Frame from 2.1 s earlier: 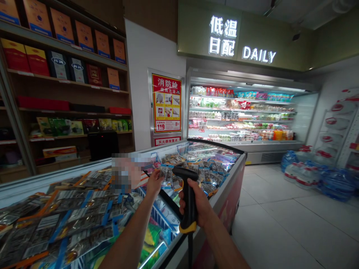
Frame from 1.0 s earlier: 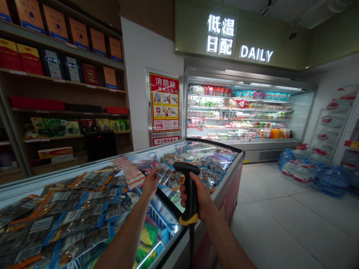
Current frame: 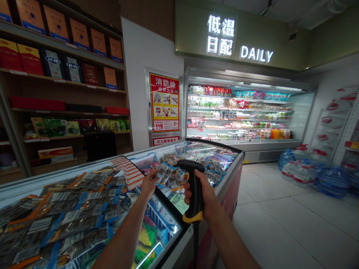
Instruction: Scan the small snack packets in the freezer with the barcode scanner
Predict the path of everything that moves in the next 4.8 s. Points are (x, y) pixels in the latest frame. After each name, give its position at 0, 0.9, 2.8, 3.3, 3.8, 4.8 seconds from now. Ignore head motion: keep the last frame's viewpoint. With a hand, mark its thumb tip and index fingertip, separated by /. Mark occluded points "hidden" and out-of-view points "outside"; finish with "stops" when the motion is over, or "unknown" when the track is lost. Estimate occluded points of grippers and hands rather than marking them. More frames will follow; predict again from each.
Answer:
black and yellow barcode scanner: (194, 188) (193, 198) (212, 176) (192, 181) (170, 187) (181, 189)
right hand: (195, 170)/(187, 177) (192, 179)/(184, 187) (207, 164)/(203, 170) (192, 167)/(189, 173) (170, 173)/(168, 180) (180, 175)/(178, 181)

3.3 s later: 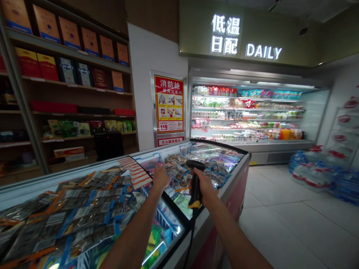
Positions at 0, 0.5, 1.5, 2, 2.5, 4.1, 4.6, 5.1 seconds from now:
black and yellow barcode scanner: (195, 182) (174, 188) (184, 190) (187, 190) (185, 186) (201, 189) (207, 191) (205, 190)
blue-edged snack packet: hidden hidden hidden (152, 173) (162, 173) hidden hidden hidden
orange-edged snack packet: hidden hidden hidden hidden hidden hidden (121, 177) (154, 171)
left hand: (169, 176)/(164, 166) (136, 188)/(136, 185) (140, 183)/(139, 181) (149, 176)/(147, 176) (160, 175)/(157, 174) unknown
right hand: (195, 168)/(192, 174) (173, 174)/(171, 181) (183, 176)/(181, 182) (188, 174)/(183, 180) (188, 171)/(181, 176) (202, 176)/(198, 181) (208, 177)/(205, 182) (206, 177)/(201, 181)

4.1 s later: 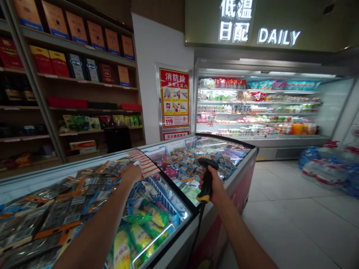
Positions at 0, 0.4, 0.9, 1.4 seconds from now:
black and yellow barcode scanner: (207, 178) (213, 180) (211, 179) (200, 185)
orange-edged snack packet: hidden (131, 166) (162, 161) (176, 168)
right hand: (208, 166)/(204, 171) (214, 167)/(211, 172) (212, 167)/(208, 171) (200, 169)/(194, 175)

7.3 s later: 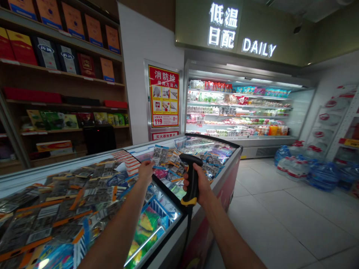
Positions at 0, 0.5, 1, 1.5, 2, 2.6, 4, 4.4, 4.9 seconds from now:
black and yellow barcode scanner: (191, 178) (189, 176) (201, 174) (198, 177) (190, 181) (187, 178) (186, 172) (190, 172) (189, 168)
blue-edged snack packet: (159, 158) (164, 163) (175, 161) hidden hidden hidden hidden hidden hidden
left hand: (154, 161)/(152, 162) (162, 168)/(160, 169) (171, 159)/(169, 157) (155, 165)/(155, 162) unknown
right hand: (194, 164)/(187, 169) (190, 162)/(184, 167) (202, 161)/(197, 165) (199, 165)/(194, 170) (191, 166)/(186, 171) (188, 163)/(182, 169) (188, 158)/(182, 164) (190, 158)/(184, 164) (188, 154)/(181, 160)

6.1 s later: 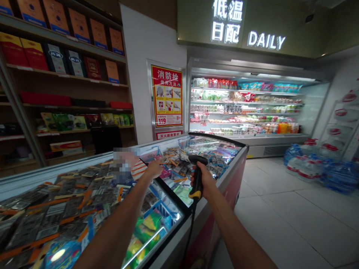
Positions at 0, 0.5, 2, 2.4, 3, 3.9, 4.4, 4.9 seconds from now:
black and yellow barcode scanner: (197, 175) (190, 181) (210, 171) (204, 175) (187, 177) (193, 173) (189, 172) (188, 171)
orange-edged dark snack packet: hidden hidden hidden hidden hidden (158, 169) (169, 164) (170, 164)
left hand: (163, 169)/(165, 163) (146, 187)/(146, 185) unknown
right hand: (197, 162)/(195, 168) (190, 166)/(187, 172) (212, 159)/(207, 164) (206, 162)/(202, 167) (188, 165)/(184, 171) (193, 160)/(188, 166) (190, 158)/(184, 164) (189, 157)/(183, 163)

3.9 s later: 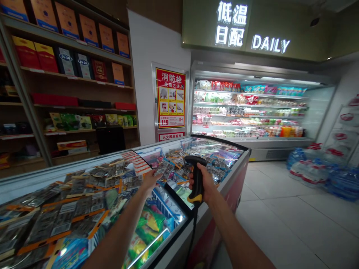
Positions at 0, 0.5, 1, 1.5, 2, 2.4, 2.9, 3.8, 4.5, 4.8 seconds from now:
black and yellow barcode scanner: (197, 177) (193, 175) (193, 175) (192, 174) (190, 170) (194, 170) (192, 173) (186, 175) (182, 169) (187, 170)
orange-edged dark snack packet: (163, 171) (173, 166) (174, 166) (173, 166) (173, 166) (173, 166) (172, 169) (163, 166) (168, 167) (167, 167)
left hand: (162, 175)/(162, 173) (172, 169)/(171, 168) stops
right hand: (197, 164)/(192, 169) (194, 161)/(188, 168) (193, 160)/(187, 167) (192, 160)/(186, 167) (191, 157)/(186, 163) (194, 155)/(188, 161) (192, 157)/(186, 164) (185, 161)/(182, 168) (180, 155)/(177, 162) (186, 157)/(183, 164)

